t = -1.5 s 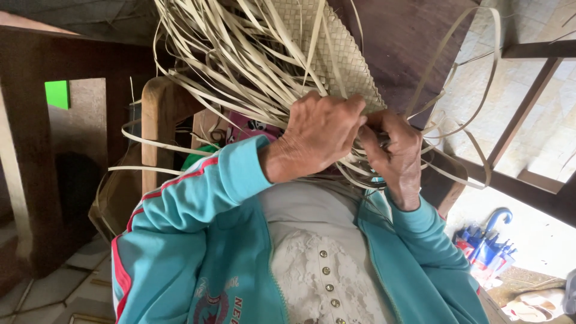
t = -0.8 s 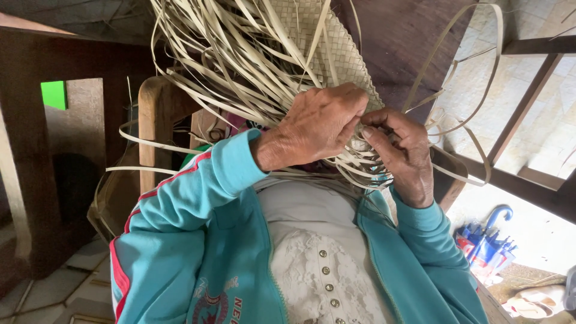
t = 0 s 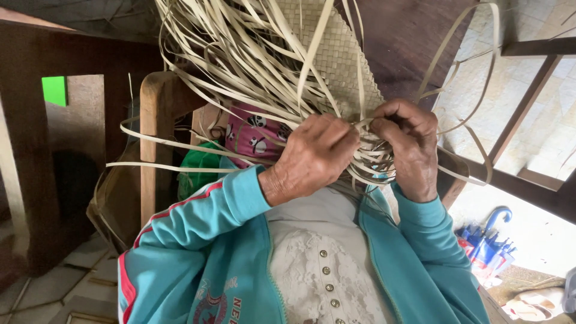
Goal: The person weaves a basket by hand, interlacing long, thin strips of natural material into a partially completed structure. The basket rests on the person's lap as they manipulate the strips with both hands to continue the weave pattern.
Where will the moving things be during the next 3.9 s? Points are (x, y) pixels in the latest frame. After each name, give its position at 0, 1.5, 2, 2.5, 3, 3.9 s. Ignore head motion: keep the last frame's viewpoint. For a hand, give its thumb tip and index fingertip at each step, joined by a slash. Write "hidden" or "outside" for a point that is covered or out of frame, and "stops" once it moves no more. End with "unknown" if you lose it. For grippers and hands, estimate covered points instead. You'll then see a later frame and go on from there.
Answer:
left hand: (355, 138)/(352, 138) (359, 118)/(358, 124) (365, 115)/(360, 119) (365, 116)/(363, 119) (359, 121)/(358, 127) (359, 123)/(361, 126)
right hand: (373, 120)/(365, 124) (370, 121)/(371, 118) (378, 103)/(381, 100) (376, 112)/(371, 124) (377, 114)/(369, 134) (386, 128)/(385, 125)

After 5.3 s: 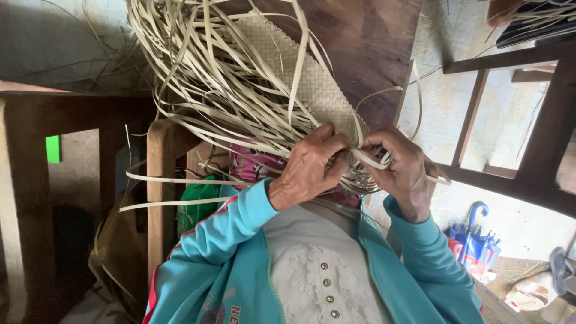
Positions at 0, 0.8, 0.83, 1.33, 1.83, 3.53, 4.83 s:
partly woven straw basket with loose strips: (295, 95) (290, 94) (289, 94) (283, 88) (285, 93) (288, 91) (286, 104)
left hand: (342, 152)/(343, 155) (336, 147)/(342, 148) (335, 145)/(342, 147) (344, 128)/(339, 137) (340, 151)/(329, 154) (366, 139)/(356, 146) (325, 171)/(312, 168)
right hand: (356, 150)/(359, 144) (350, 174)/(353, 169) (348, 170)/(350, 165) (333, 145)/(340, 149) (361, 144)/(356, 139) (538, 134)/(544, 136) (346, 161)/(350, 159)

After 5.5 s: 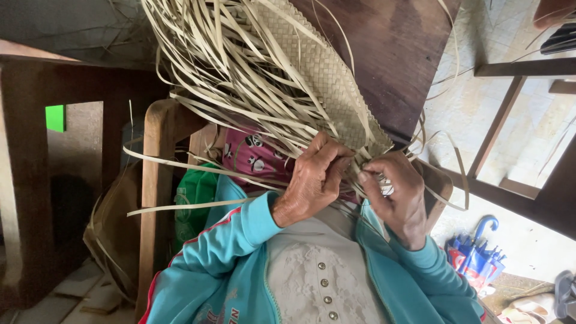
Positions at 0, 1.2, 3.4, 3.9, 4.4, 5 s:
partly woven straw basket with loose strips: (315, 84) (309, 82) (302, 79) (305, 82) (300, 78) (301, 79)
left hand: (346, 155)/(351, 157) (344, 139)/(342, 146) (370, 137)/(368, 135) (372, 153)/(367, 145) (365, 144)/(363, 136) (363, 146)/(364, 144)
right hand: (363, 170)/(366, 172) (374, 158)/(362, 158) (500, 76)/(543, 45) (358, 170)/(360, 161) outside/(575, 72) (328, 125)/(331, 110)

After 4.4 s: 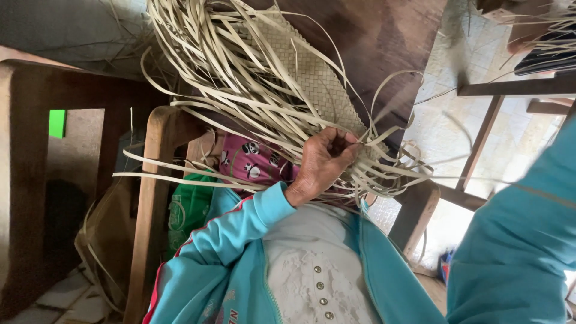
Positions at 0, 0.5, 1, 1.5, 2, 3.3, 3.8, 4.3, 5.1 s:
partly woven straw basket with loose strips: (300, 90) (300, 90) (302, 90) (306, 89) (308, 92) (312, 99) stops
left hand: (359, 151)/(357, 143) (357, 154)/(358, 151) (363, 146)/(363, 148) (355, 144)/(358, 142) (319, 130)/(322, 116) (335, 165)/(340, 167) (343, 159)/(346, 156) (346, 171)/(349, 170) (352, 161)/(353, 167)
right hand: (559, 96)/(536, 85) (325, 131)/(328, 118) (405, 108)/(395, 112) (450, 103)/(486, 98) (411, 117)/(394, 117) (351, 157)/(346, 144) (363, 172)/(362, 173) (356, 173)/(353, 171) (369, 146)/(362, 139)

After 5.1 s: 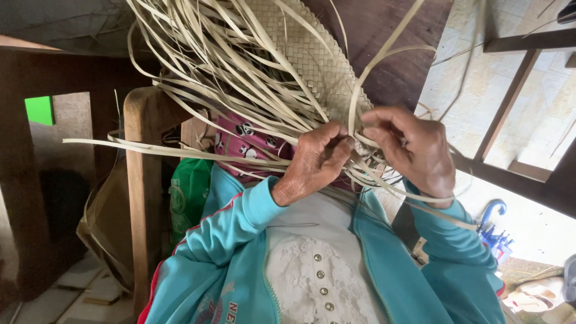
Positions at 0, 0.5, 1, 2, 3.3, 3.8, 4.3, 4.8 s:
left hand: (354, 144)/(355, 150) (351, 146)/(352, 145) (348, 140)/(359, 146) (62, 58)/(10, 72) (329, 161)/(342, 157) (329, 146)/(339, 152) (337, 137)/(333, 151) (336, 135)/(332, 149)
right hand: (373, 127)/(364, 119) (370, 172)/(362, 158) (365, 156)/(361, 153) (360, 158)/(360, 150) (344, 156)/(337, 156) (349, 157)/(345, 155) (325, 155)/(321, 153) (326, 153)/(323, 156)

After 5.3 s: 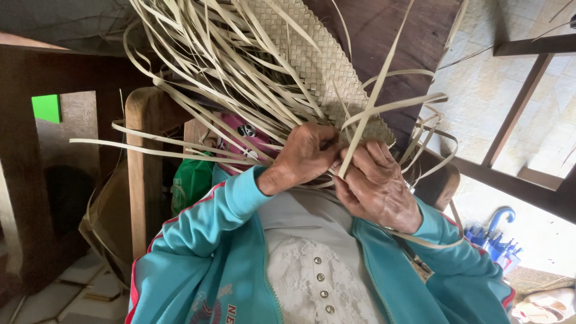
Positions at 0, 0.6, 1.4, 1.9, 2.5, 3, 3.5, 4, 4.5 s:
left hand: (339, 145)/(337, 156) (345, 140)/(325, 154) (346, 147)/(347, 157) (344, 142)/(344, 153) (352, 148)/(346, 148) (357, 161)/(360, 152) (363, 146)/(363, 138) (363, 159)/(365, 155) (221, 122)/(216, 117)
right hand: (337, 175)/(338, 172) (338, 187)/(329, 172) (367, 153)/(360, 154) (437, 134)/(447, 164) (498, 168)/(491, 162) (358, 158)/(359, 148) (340, 164)/(348, 159) (372, 147)/(385, 162) (391, 132)/(387, 130)

